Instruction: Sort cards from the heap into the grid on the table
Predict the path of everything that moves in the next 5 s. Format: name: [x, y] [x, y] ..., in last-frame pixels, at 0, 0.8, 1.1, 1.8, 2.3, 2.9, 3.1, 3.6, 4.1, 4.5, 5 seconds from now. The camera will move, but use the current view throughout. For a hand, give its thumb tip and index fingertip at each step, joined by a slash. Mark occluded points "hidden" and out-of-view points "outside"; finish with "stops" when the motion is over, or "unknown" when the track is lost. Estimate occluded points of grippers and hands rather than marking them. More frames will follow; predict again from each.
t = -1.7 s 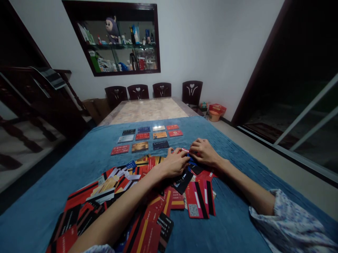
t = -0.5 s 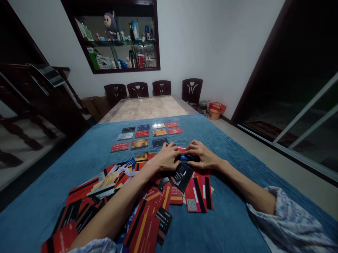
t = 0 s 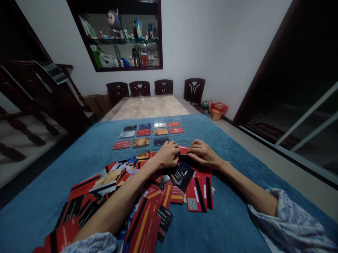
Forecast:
blue card with white text: [183, 156] [183, 148] [183, 148] [185, 148] [185, 148] [183, 147] [183, 147] [180, 146] [171, 143] [161, 137] [150, 130]
left hand: [177, 157]/[179, 158] [173, 153]/[181, 143] [173, 152]/[180, 145] [172, 152]/[181, 144] [173, 152]/[181, 143] [174, 152]/[178, 142] [174, 151]/[178, 142] [174, 150]/[174, 143] [164, 149]/[165, 143] [154, 143]/[156, 136] [145, 135]/[147, 129]
right hand: [189, 155]/[186, 156] [190, 151]/[184, 145] [191, 151]/[184, 144] [190, 153]/[184, 142] [189, 153]/[185, 142] [189, 152]/[186, 141] [189, 152]/[185, 141] [186, 150]/[183, 140] [177, 149]/[175, 139] [168, 142]/[165, 133] [157, 134]/[156, 128]

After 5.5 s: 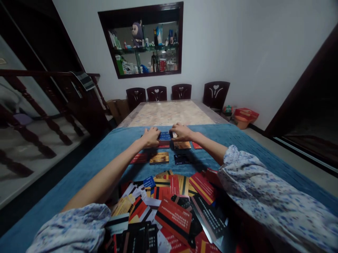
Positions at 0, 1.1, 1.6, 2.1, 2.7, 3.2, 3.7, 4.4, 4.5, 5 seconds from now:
red card with white text: hidden hidden hidden hidden hidden hidden [220, 180] [234, 182] [233, 181] [232, 184]
left hand: [158, 142]/[160, 136] [156, 141]/[159, 138] [157, 140]/[159, 138] [158, 137]/[160, 133] [168, 145]/[170, 144] [181, 162]/[184, 159] [209, 184]/[210, 179] [222, 197]/[230, 195] [222, 195]/[227, 193] [230, 193]/[227, 186]
right hand: [171, 140]/[170, 135] [170, 139]/[168, 136] [169, 139]/[168, 136] [171, 138]/[169, 134] [186, 143]/[184, 144] [205, 160]/[203, 160] [230, 176]/[228, 176] [239, 181]/[231, 176] [239, 182]/[231, 176] [234, 190]/[222, 181]

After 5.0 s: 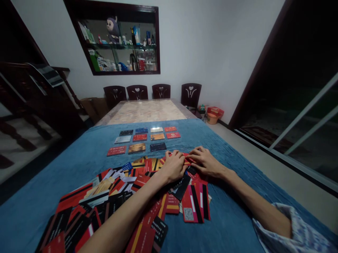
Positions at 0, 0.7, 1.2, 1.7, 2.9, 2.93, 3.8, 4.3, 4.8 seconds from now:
red card with white text: [188, 159] [189, 160] [188, 156] [187, 155] [183, 154] [183, 154] [165, 150] [153, 146] [143, 141]
left hand: [187, 166]/[187, 162] [186, 164]/[183, 166] [178, 157]/[184, 156] [176, 158]/[184, 151] [175, 159]/[179, 148] [175, 159]/[178, 149] [156, 158]/[161, 149] [144, 154]/[149, 146] [137, 148]/[139, 142]
right hand: [190, 163]/[184, 160] [195, 163]/[191, 160] [195, 155]/[189, 151] [193, 157]/[185, 149] [190, 158]/[185, 147] [190, 158]/[185, 147] [172, 157]/[170, 147] [161, 153]/[160, 145] [150, 146]/[151, 141]

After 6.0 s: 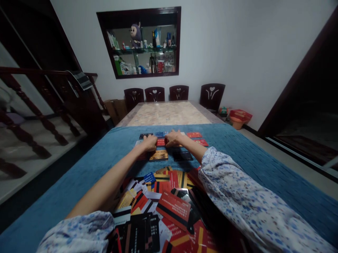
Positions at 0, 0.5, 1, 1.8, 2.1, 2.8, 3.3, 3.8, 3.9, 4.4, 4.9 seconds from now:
black card with white text: hidden hidden hidden [237, 179] [237, 179] [234, 175] [235, 177] [232, 175] [232, 173] [233, 170] [231, 166]
left hand: [152, 148]/[157, 144] [153, 149]/[158, 144] [153, 149]/[158, 143] [170, 151]/[174, 148] [177, 157]/[183, 153] [225, 181]/[226, 179] [227, 181]/[229, 179] [221, 174]/[228, 175] [221, 173]/[228, 175] [221, 170]/[225, 175] [219, 167]/[227, 164]
right hand: [168, 146]/[167, 142] [168, 146]/[166, 141] [168, 145]/[167, 141] [194, 147]/[193, 149] [204, 152]/[203, 153] [240, 181]/[237, 174] [241, 185]/[232, 176] [243, 176]/[236, 176] [244, 176]/[236, 174] [247, 175]/[239, 174] [244, 171]/[237, 164]

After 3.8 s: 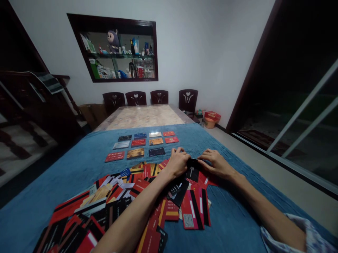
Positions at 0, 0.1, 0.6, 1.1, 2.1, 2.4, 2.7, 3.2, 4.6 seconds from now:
black card with white text: [193, 162] [194, 161] [195, 158] [193, 156] [192, 154] [193, 153] [193, 152] [193, 151] [166, 156]
left hand: [185, 162]/[190, 163] [184, 161]/[190, 162] [184, 159]/[188, 163] [183, 157]/[189, 154] [180, 156]/[184, 150] [179, 158]/[184, 147] [179, 157]/[184, 145] [180, 156]/[183, 146] [156, 162]/[160, 154]
right hand: [199, 161]/[196, 162] [200, 161]/[196, 161] [202, 160]/[198, 160] [200, 157]/[197, 153] [198, 158]/[194, 150] [198, 157]/[194, 148] [197, 156]/[194, 146] [197, 156]/[195, 145] [172, 162]/[169, 151]

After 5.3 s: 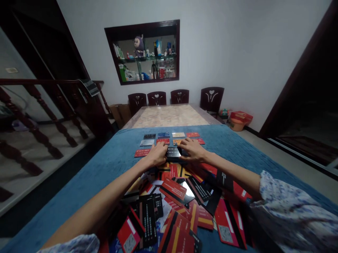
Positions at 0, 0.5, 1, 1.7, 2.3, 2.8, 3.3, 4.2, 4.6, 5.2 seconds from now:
black card with white text: [174, 152] [160, 146] [153, 140] [150, 135] stops
left hand: [164, 157]/[168, 152] [153, 153]/[156, 148] [148, 146]/[149, 142] [144, 140]/[147, 137] [145, 141]/[148, 139] [146, 141]/[147, 140] [144, 138]/[147, 136] [163, 144]/[165, 145] [184, 156]/[187, 157] [223, 184]/[223, 182]
right hand: [180, 158]/[178, 148] [167, 153]/[166, 146] [159, 146]/[159, 140] [155, 139]/[156, 135] [155, 139]/[156, 137] [156, 139]/[155, 137] [156, 137]/[155, 133] [178, 143]/[180, 144] [199, 152]/[198, 153] [228, 171]/[215, 170]

